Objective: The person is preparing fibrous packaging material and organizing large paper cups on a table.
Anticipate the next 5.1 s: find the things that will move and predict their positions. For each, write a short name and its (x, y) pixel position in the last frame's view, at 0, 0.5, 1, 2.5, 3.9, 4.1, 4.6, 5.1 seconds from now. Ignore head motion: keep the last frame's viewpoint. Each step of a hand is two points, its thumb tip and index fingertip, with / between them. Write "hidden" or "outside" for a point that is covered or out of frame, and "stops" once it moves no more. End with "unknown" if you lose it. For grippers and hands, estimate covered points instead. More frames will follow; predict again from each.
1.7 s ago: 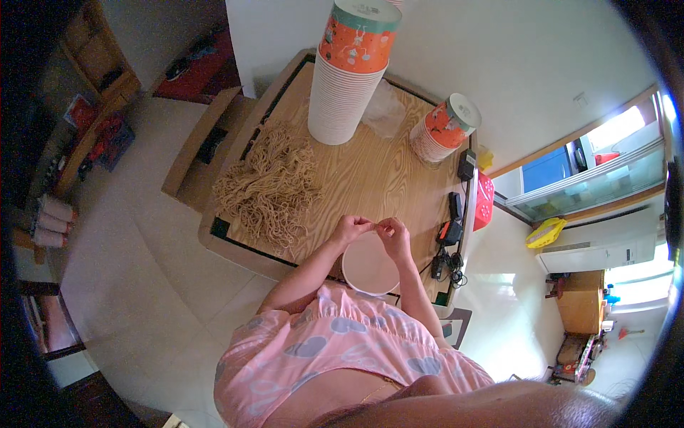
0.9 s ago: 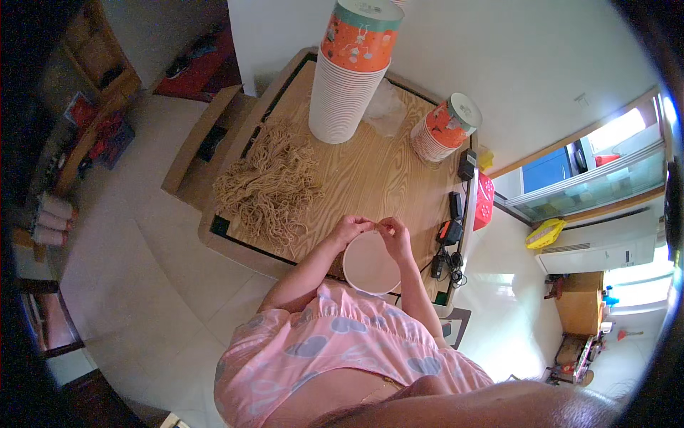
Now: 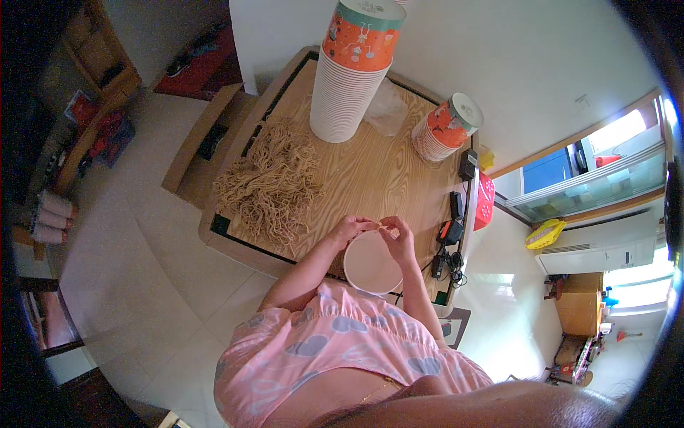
left hand: (374, 225)/(376, 226) (376, 223)/(378, 221) (375, 221)/(375, 217) (372, 221)/(372, 222) (368, 224)/(369, 223) (367, 222)/(367, 220) (372, 214)/(371, 215) (372, 207)/(369, 207)

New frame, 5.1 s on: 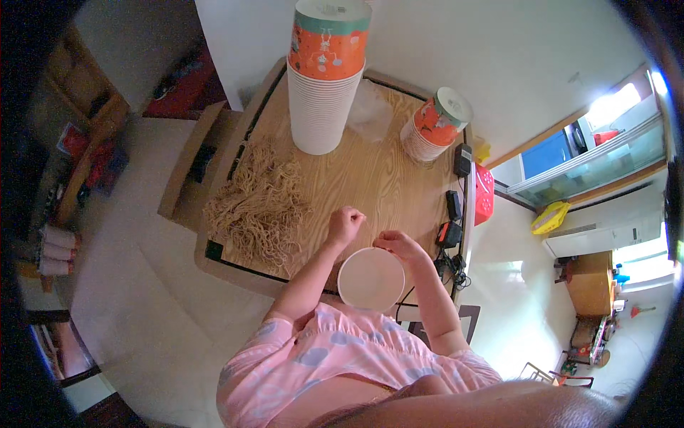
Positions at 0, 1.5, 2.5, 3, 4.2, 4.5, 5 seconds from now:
large orange paper cup with white interior: (371, 279) (363, 283) (362, 277) stops
single strand of tan twine: (371, 232) (370, 240) (377, 250) (375, 252) stops
left hand: (364, 219)/(361, 219) (368, 233)/(364, 230) (370, 259)/(369, 253) (370, 262)/(371, 256) (366, 249)/(363, 249) stops

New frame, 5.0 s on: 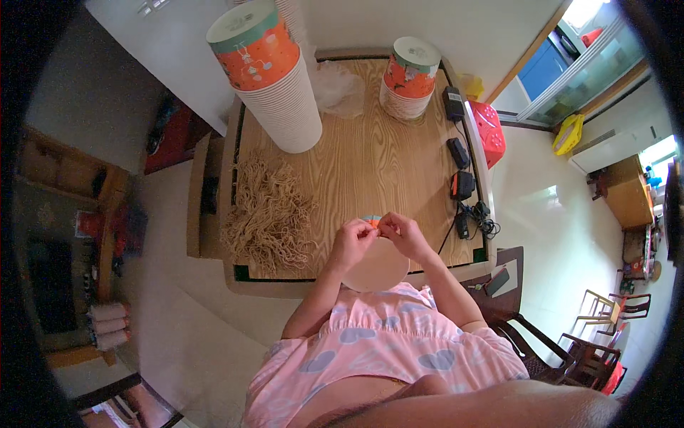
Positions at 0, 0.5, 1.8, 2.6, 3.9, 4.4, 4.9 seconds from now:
large orange paper cup with white interior: (376, 259) (376, 261) (379, 260) (369, 222) (369, 237) stops
single strand of tan twine: (378, 230) (378, 230) (377, 228) (406, 211) (402, 214) (382, 220) (378, 233)
left hand: (374, 232)/(371, 231) (377, 241)/(374, 233) (375, 239)/(373, 231) (357, 242)/(334, 222) (396, 228)/(390, 204) (373, 229)/(370, 229) (377, 238)/(372, 238)
right hand: (381, 230)/(383, 228) (380, 225)/(381, 228) (380, 217)/(377, 222) (415, 199)/(411, 203) (427, 202)/(432, 179) (401, 210)/(398, 210) (381, 225)/(384, 233)

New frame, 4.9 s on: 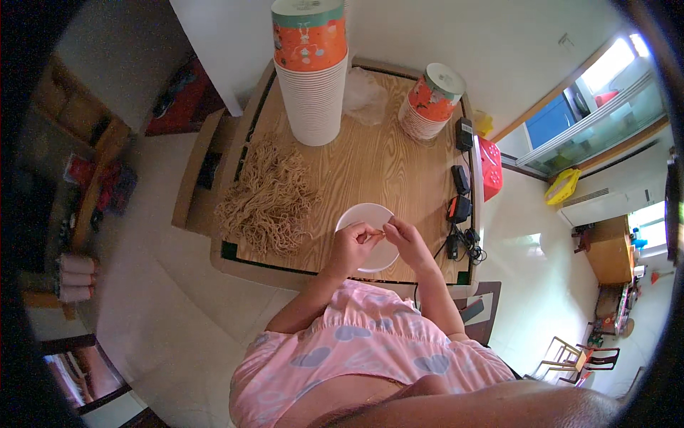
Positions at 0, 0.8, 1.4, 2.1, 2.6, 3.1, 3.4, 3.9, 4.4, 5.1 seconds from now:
single strand of tan twine: (382, 233) (386, 230) (386, 229) (384, 228) (385, 230) (393, 220) stops
left hand: (380, 237)/(375, 237) (379, 231)/(380, 230) (379, 229)/(380, 228) (382, 231)/(381, 231) (381, 233)/(380, 232) (388, 222)/(386, 222) (393, 226)/(389, 226) stops
right hand: (386, 226)/(386, 235) (392, 230)/(391, 233) (392, 225)/(393, 235) (390, 226)/(389, 237) (390, 233)/(390, 234) (395, 224)/(397, 211) (411, 223)/(405, 217) (411, 225)/(405, 220) stops

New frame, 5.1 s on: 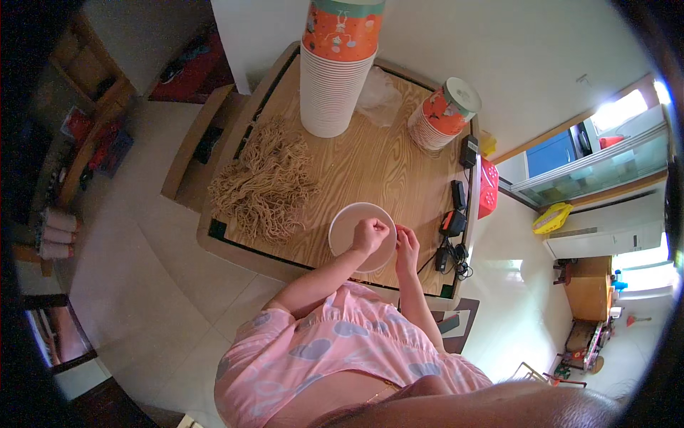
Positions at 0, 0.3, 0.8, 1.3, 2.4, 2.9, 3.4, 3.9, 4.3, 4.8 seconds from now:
large orange paper cup with white interior: (362, 238) (362, 238) (362, 237) (362, 234) (375, 259) (392, 247) (392, 247) (382, 258) (382, 261) (376, 264)
single strand of tan twine: (392, 228) (393, 228) (393, 227) (394, 225) (383, 226) (382, 237) (380, 250) (372, 253) stops
left hand: (386, 229)/(383, 230) (387, 229)/(384, 231) (388, 227)/(385, 227) (391, 226)/(388, 218) (376, 227)/(374, 227) (273, 239)/(268, 210) (337, 219)/(336, 201) (375, 231)/(374, 226) stops
right hand: (403, 231)/(397, 228) (403, 231)/(397, 228) (400, 230)/(394, 227) (402, 224)/(399, 224) (396, 220)/(394, 221) (431, 284)/(437, 275) (430, 249)/(433, 245) (391, 227)/(388, 234) (382, 223)/(382, 225) (375, 220)/(376, 219)

